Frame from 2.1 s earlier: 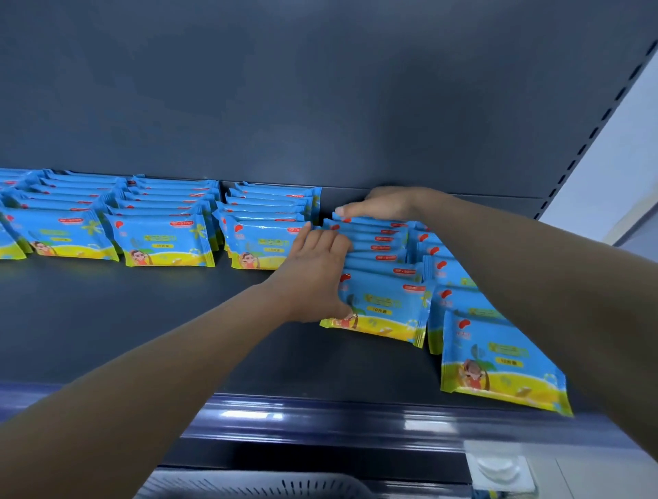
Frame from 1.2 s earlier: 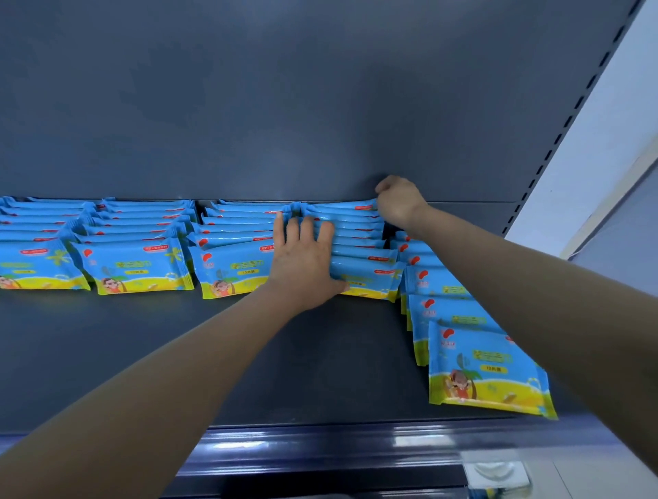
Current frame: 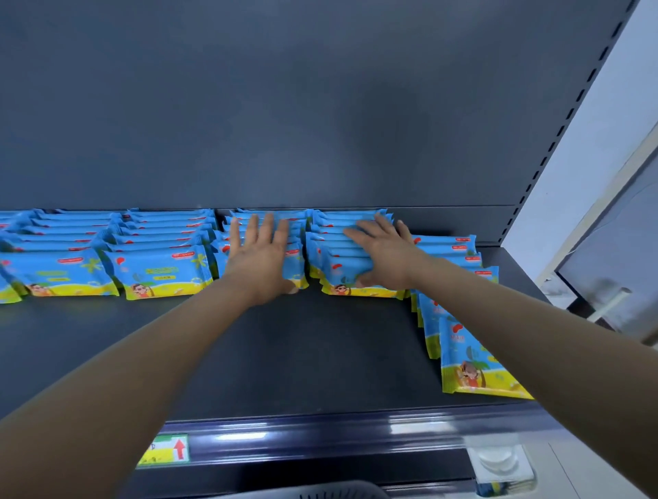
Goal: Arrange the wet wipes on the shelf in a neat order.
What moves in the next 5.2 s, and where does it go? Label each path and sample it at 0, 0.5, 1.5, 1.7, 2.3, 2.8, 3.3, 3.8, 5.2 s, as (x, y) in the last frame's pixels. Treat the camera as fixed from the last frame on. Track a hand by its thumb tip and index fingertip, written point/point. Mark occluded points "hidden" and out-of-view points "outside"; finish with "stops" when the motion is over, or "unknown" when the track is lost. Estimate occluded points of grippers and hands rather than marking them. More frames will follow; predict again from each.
row of blue wet wipe packs: (461, 314) (461, 314) (461, 314) (461, 314) (461, 314) (461, 314) (461, 314) (479, 320) (475, 281)
left hand: (296, 278)/(284, 214) (263, 265)/(278, 215) (313, 234)/(318, 216) (313, 235)/(317, 216) (309, 236)/(314, 224) (336, 266)/(329, 234) (348, 263)/(340, 220) (456, 306)/(447, 255) (461, 300)/(452, 257)
right hand: (352, 280)/(346, 224) (348, 273)/(338, 221) (350, 277)/(373, 220) (346, 280)/(367, 218) (363, 280)/(383, 212) (386, 268)/(383, 213) (417, 266)/(416, 228) (457, 258)/(455, 241) (464, 250)/(458, 237)

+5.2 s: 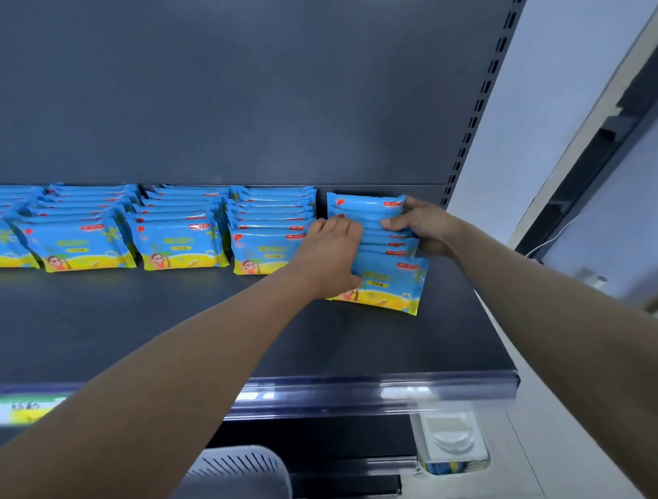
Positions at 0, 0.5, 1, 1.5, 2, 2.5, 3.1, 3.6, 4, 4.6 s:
row of blue wet wipe packs: (376, 255) (372, 230) (365, 231) (359, 230) (358, 231) (357, 231) (371, 225) (371, 225) (371, 225) hidden
left hand: (364, 274)/(360, 232) (364, 240)/(356, 197) (357, 240)/(350, 188) (323, 237)/(317, 180) (288, 248)/(287, 194) (289, 252)/(286, 192) (193, 248)/(188, 211) outside outside outside
right hand: (380, 226)/(377, 214) (391, 189)/(385, 195) (391, 185)/(380, 194) (381, 180)/(390, 169) (371, 245)/(356, 195) (369, 242)/(355, 193) (253, 229)/(250, 198) (67, 272)/(76, 230) outside outside

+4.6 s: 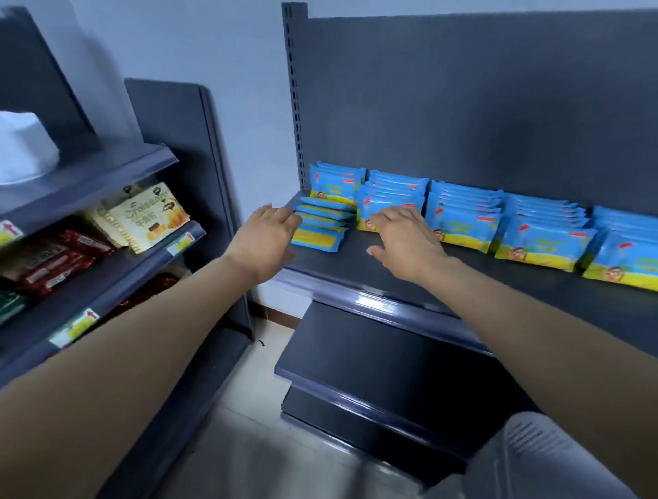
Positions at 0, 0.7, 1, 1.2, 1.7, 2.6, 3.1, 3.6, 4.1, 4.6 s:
row of blue wet wipe packs: (324, 220) (319, 224) (322, 220) (324, 206) (329, 200) (336, 200) (338, 200) (336, 198) (327, 194) (327, 194)
left hand: (297, 251)/(299, 216) (299, 246)/(300, 203) (303, 232)/(304, 204) (304, 211)/(303, 195) (317, 201)/(309, 167) (321, 206)/(322, 168) (322, 210)/(326, 167) (327, 211)/(325, 164) (364, 209)/(366, 175) (373, 206)/(372, 178)
right hand: (368, 244)/(372, 222) (320, 233)/(324, 197) (323, 225)/(324, 200) (327, 206)/(328, 197) (333, 185)/(344, 180) (373, 212)/(380, 179) (376, 211)/(380, 178) (379, 212)/(381, 174) (402, 214)/(418, 184) (410, 211)/(423, 202)

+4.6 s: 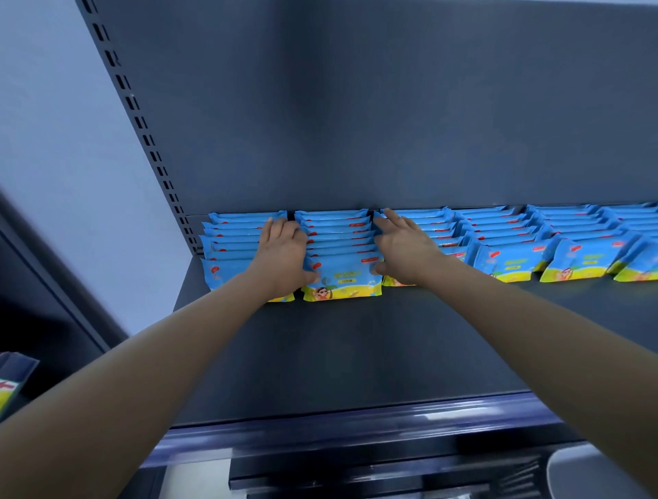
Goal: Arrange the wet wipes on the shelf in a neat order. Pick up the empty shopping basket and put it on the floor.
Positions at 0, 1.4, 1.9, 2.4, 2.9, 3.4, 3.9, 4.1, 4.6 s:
gray plastic shopping basket: (586, 475) (586, 475) (586, 475) (586, 475) (586, 475) (574, 498) (556, 493) outside outside
left hand: (323, 272)/(304, 230) (415, 254)/(399, 222) (489, 289)/(493, 238) outside outside outside outside outside outside
right hand: (370, 265)/(377, 246) (458, 252)/(457, 230) (544, 287)/(555, 247) outside outside outside outside outside outside

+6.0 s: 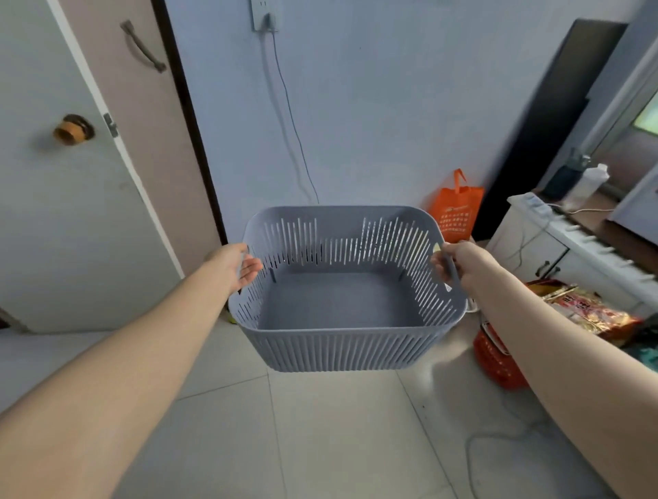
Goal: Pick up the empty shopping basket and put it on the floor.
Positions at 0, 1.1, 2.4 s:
gray plastic shopping basket: (344, 288) (383, 188) (369, 214)
left hand: (246, 248)/(255, 258) (329, 162)/(335, 165) (330, 196)/(337, 199)
right hand: (439, 248)/(433, 256) (438, 154)/(434, 157) (406, 189)/(406, 192)

